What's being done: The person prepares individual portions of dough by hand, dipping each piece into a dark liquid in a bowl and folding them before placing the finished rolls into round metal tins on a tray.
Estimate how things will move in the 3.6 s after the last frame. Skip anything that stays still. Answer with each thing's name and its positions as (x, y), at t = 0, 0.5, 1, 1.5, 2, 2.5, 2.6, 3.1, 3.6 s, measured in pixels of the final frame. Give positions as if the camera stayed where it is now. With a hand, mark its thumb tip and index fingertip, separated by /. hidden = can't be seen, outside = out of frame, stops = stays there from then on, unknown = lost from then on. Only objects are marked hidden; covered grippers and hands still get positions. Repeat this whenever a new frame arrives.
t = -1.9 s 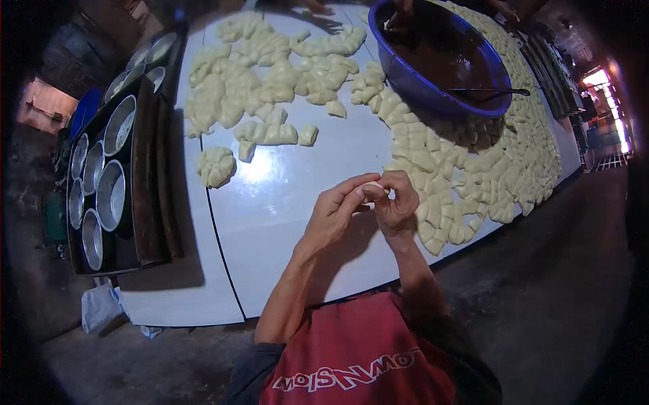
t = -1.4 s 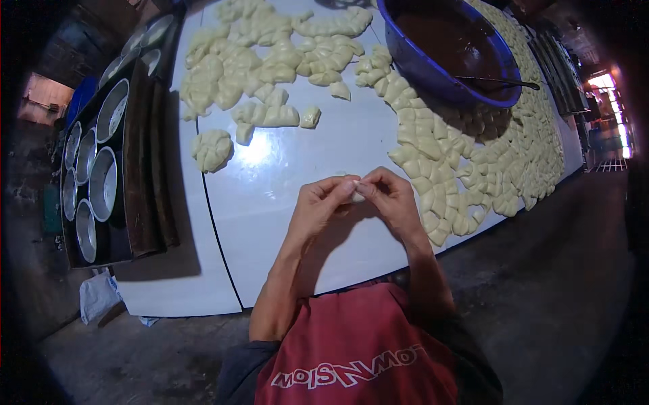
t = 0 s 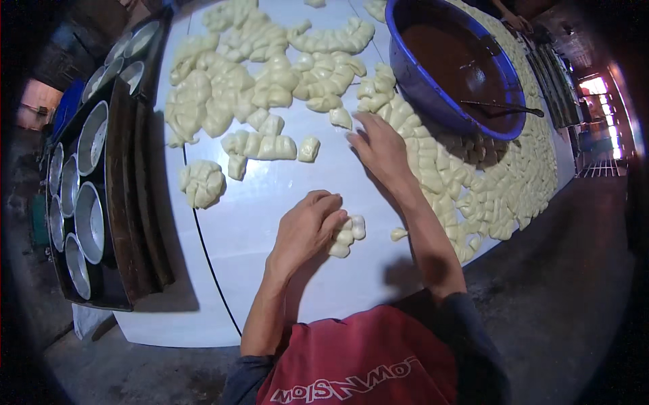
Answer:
pale dough piece: (341, 118) (380, 175) (416, 202) (463, 164) (441, 98) (447, 110) (435, 132) (387, 182) (382, 197)
left hand: (341, 213)/(337, 202) (351, 190)/(336, 169) (403, 195)/(394, 156) (453, 197)/(432, 155) (410, 182)/(405, 170) (423, 163)/(422, 155) (420, 153)/(426, 149) (373, 180)/(372, 170) (382, 184)/(378, 174)
right hand: (351, 136)/(355, 118) (385, 164)/(373, 161) (404, 205)/(410, 193) (481, 143)/(472, 137) (436, 94)/(432, 96) (451, 84)/(446, 86) (441, 104)/(433, 102) (385, 202)/(398, 169) (381, 207)/(384, 191)

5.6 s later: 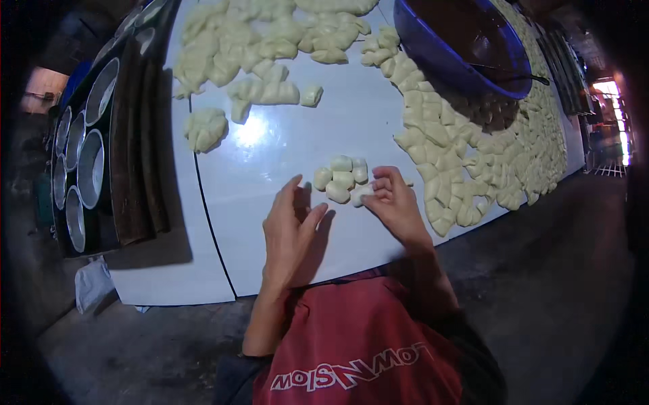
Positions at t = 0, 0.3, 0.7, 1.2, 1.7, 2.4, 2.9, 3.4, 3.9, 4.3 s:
cluster of filled dough rolls: (339, 179) (345, 178) (340, 174) (137, 178) (106, 162) (95, 178) stops
tiny dough scrap: hidden (403, 184) (403, 184) (403, 184) (403, 184) (383, 171) (320, 167) stops
pale dough piece: (311, 96) (311, 96) (311, 96) (311, 96) (311, 96) (311, 96) (303, 98) (342, 131) (329, 158) (319, 206)
left hand: (329, 208)/(311, 183) (339, 198)/(321, 159) (342, 188)/(331, 153) (160, 201)/(135, 156) (117, 176)/(105, 159) (207, 160)/(193, 120) (291, 114)/(282, 95) (335, 136)/(332, 134) (319, 165)/(315, 142) (305, 206)/(304, 195)
right hand: (365, 197)/(372, 176) (360, 184)/(371, 165) (351, 174)/(353, 152) (159, 169)/(156, 141) (100, 149)/(97, 135) (378, 175)/(385, 161) (309, 103)/(304, 94) (345, 134)/(337, 121) (332, 164)/(327, 157) (315, 206)/(316, 202)

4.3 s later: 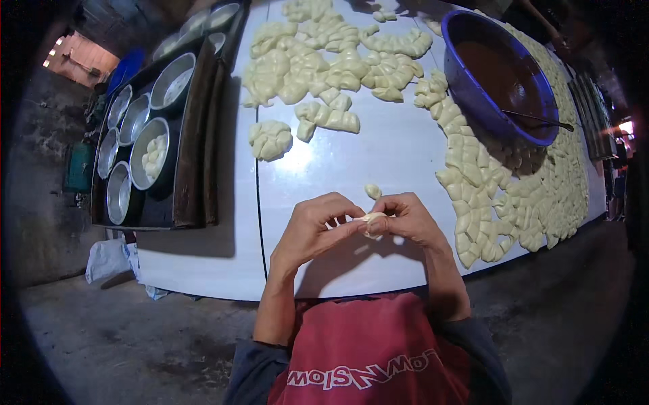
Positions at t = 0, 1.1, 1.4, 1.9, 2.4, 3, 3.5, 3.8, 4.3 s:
pale dough piece: (372, 223) (355, 234) (360, 243) (358, 225) (329, 242) (424, 205) (504, 136) (487, 113) (517, 114)
left hand: (360, 221)/(359, 212) (340, 239)/(338, 234) (298, 270)/(294, 268) (212, 330)/(209, 331) (308, 256)/(306, 242) (440, 216)/(421, 165) (471, 205)/(465, 182) (451, 186)/(446, 175) (461, 180)/(457, 173)
right hand: (368, 223)/(367, 220) (358, 236)/(348, 223) (361, 242)/(353, 238) (365, 225)/(362, 213) (329, 249)/(327, 193) (422, 207)/(426, 188) (519, 126)/(514, 126) (485, 103)/(485, 104) (517, 94)/(513, 97)

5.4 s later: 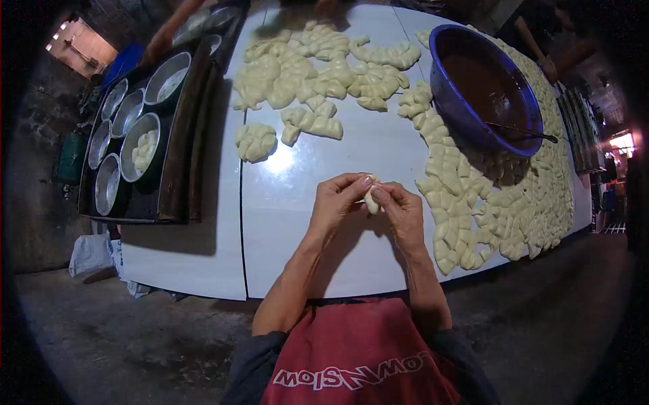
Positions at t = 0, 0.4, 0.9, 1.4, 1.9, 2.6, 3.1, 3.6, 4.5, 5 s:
pale dough piece: (372, 196) (364, 200) (375, 208) (349, 235) stops
clump of cut dough pieces: hidden (451, 255) (451, 255) (451, 255) (451, 255) (435, 253) (380, 216) (274, 197) stops
strip of cut dough: hidden hidden hidden hidden (439, 195) (439, 195) (439, 195) (439, 195) (419, 199) (324, 159)
left hand: (369, 178)/(370, 177) (362, 183)/(365, 183) (369, 205)/(374, 197) (337, 219)/(339, 215) (351, 236)/(348, 212) (432, 249)/(435, 238) (368, 217)/(379, 200) (254, 204)/(250, 187) (404, 203)/(400, 191) (303, 176)/(292, 173)
right hand: (375, 189)/(371, 188) (368, 212)/(366, 193) (376, 196)/(382, 194) (356, 233)/(355, 227) (447, 264)/(450, 265) (435, 261)/(439, 256) (385, 230)/(387, 196) (317, 219)/(319, 204) (401, 223)/(409, 214) (352, 171)/(358, 146)

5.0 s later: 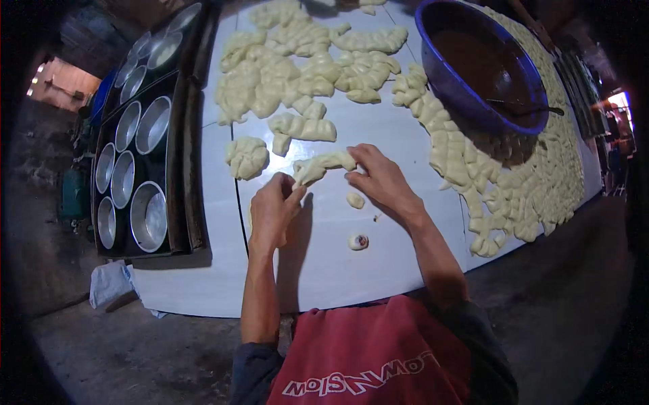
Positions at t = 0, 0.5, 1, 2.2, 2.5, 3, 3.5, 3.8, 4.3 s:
strip of cut dough: (317, 167) (324, 165) (339, 167) (311, 173) stops
pale dough piece: (347, 160) (352, 163) (366, 162) (433, 173) (487, 95) (474, 90) (414, 155) (382, 164) (370, 186)
left hand: (299, 186)/(288, 184) (332, 167)/(326, 154) (344, 171)/(343, 157) (451, 182)/(427, 138) (437, 179)/(424, 149) (420, 176)/(415, 164) (397, 148)/(408, 150) (374, 162)/(375, 155) (367, 162)/(368, 161)
right hand: (350, 174)/(352, 146) (349, 168)/(351, 157) (358, 166)/(358, 163) (448, 154)/(440, 151) (490, 82)/(486, 86) (468, 79)/(468, 83) (433, 135)/(424, 127) (383, 175)/(388, 153) (377, 197)/(371, 173)

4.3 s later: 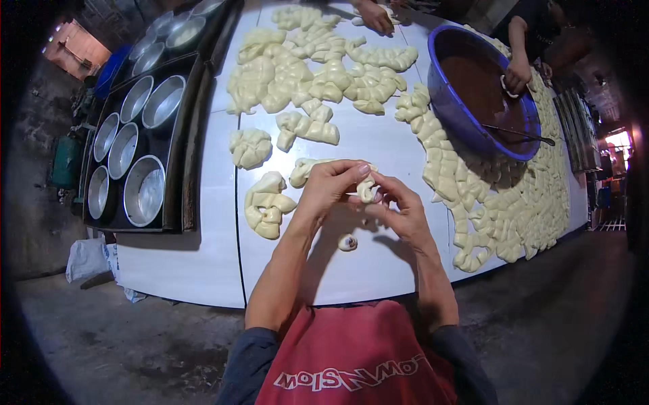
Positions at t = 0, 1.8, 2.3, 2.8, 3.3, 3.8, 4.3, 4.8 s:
strip of cut dough: (304, 170) (320, 173) (324, 170) (308, 173) stops
pale dough piece: (368, 189) (355, 226) stops
pale dough piece: hidden (343, 174) (360, 168) (389, 175) (433, 180) (481, 125) (475, 121) (461, 112)
left hand: (368, 166)/(368, 166) (316, 176)/(314, 148) (326, 171)/(328, 162) (384, 176)/(383, 173) (450, 186)/(441, 147) (424, 177)/(419, 160) (431, 170)/(430, 162) (401, 185)/(400, 178)
right hand: (373, 200)/(370, 177) (340, 166)/(336, 166) (352, 170)/(355, 164) (390, 173)/(386, 157) (439, 177)/(439, 165) (481, 115)/(479, 115) (482, 100)/(478, 102) (459, 113)/(456, 115)

